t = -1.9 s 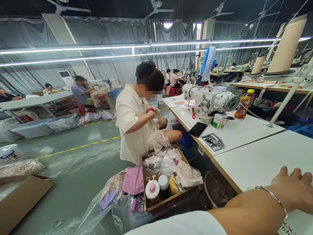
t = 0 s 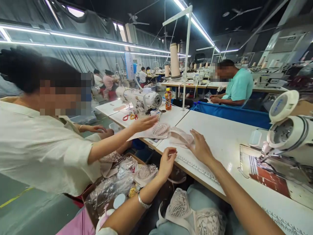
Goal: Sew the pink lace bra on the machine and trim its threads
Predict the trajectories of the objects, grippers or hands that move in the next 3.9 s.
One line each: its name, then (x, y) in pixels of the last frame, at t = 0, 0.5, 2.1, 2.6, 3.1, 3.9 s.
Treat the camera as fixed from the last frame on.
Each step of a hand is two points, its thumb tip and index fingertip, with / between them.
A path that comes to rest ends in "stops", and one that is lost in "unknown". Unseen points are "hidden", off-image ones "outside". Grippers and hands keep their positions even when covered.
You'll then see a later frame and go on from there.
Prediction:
pink lace bra: (169, 133) (183, 150) (244, 173) (238, 183) (272, 200) (281, 209)
left hand: (176, 151)/(175, 150) (175, 128)/(180, 129) (213, 138)/(212, 135) (242, 177)/(248, 182) (268, 197)/(279, 195) (271, 200)/(277, 195)
right hand: (188, 141)/(189, 132) (189, 169)/(191, 164) unknown

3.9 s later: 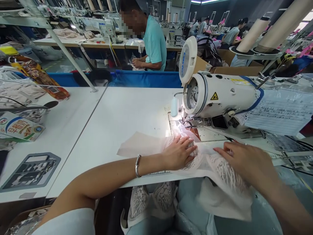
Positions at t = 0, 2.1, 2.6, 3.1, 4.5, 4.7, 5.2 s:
pink lace bra: (201, 164) hidden hidden (181, 151) (187, 159) stops

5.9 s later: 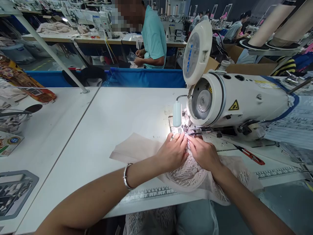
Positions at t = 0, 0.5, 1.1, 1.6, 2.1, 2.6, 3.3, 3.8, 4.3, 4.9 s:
pink lace bra: (193, 173) (195, 173) (192, 164) (188, 164) (188, 159) (189, 157) (188, 154) (189, 152) (189, 149) (190, 148)
left hand: (189, 151)/(187, 138) (186, 159)/(190, 150) (181, 147)/(180, 151) (186, 153)/(183, 152) (189, 153)/(185, 153) (191, 155)/(183, 149) (189, 152)/(184, 144) (188, 150)/(182, 146) (188, 150)/(184, 142) (189, 151)/(184, 143)
right hand: (192, 141)/(187, 136) (194, 141)/(190, 139) (191, 138)/(188, 141) (199, 155)/(202, 162) (198, 145)/(188, 138) (197, 142)/(188, 138) (198, 141)/(187, 138) (201, 143)/(196, 139) (202, 141)/(191, 138) (204, 143)/(190, 142)

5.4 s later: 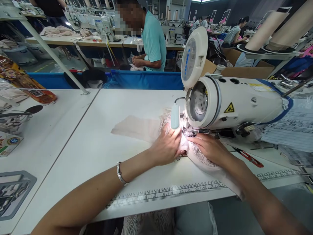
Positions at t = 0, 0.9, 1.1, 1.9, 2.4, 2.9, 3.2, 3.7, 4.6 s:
pink lace bra: (186, 146) (185, 146) (185, 146) (188, 147) (187, 150) (182, 151) (181, 150) (177, 152) (169, 140)
left hand: (184, 148)/(181, 138) (174, 136)/(179, 140) (172, 136)/(178, 140) (183, 149)/(183, 146) (179, 145)/(181, 146) (174, 138)/(179, 140) (185, 151)/(186, 148) (189, 155)/(186, 152) (184, 150)/(184, 155)
right hand: (199, 142)/(187, 139) (198, 144)/(189, 141) (197, 142)/(195, 142) (200, 143)/(188, 140) (199, 142)/(187, 138) (198, 143)/(187, 139) (196, 143)/(187, 139) (196, 143)/(191, 148) (196, 143)/(187, 144)

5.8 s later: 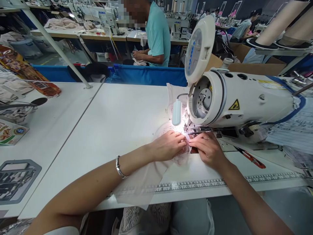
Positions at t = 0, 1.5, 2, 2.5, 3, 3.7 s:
pink lace bra: (171, 138) (167, 136) (167, 133) (166, 131) (164, 130) (163, 127)
left hand: (183, 146)/(182, 148) (181, 139)/(180, 141) (182, 143)/(177, 143) (181, 141)/(181, 133) (179, 145)/(186, 143) (175, 138)/(183, 137)

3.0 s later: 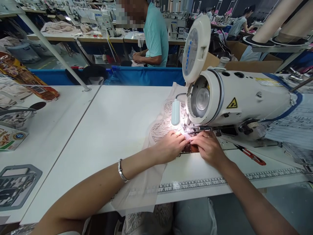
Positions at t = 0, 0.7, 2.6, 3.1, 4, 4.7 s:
pink lace bra: (164, 131) (163, 128) (158, 120) (149, 171) outside outside
red and black thread snips: (251, 155) (251, 155) (204, 136) (174, 180) hidden hidden
left hand: (179, 145)/(187, 143) (175, 138)/(184, 137) (156, 122)/(159, 114) (147, 165)/(150, 156) outside outside
right hand: (197, 139)/(192, 145) (198, 139)/(188, 139) (203, 132)/(199, 135) (167, 164)/(174, 166) outside outside

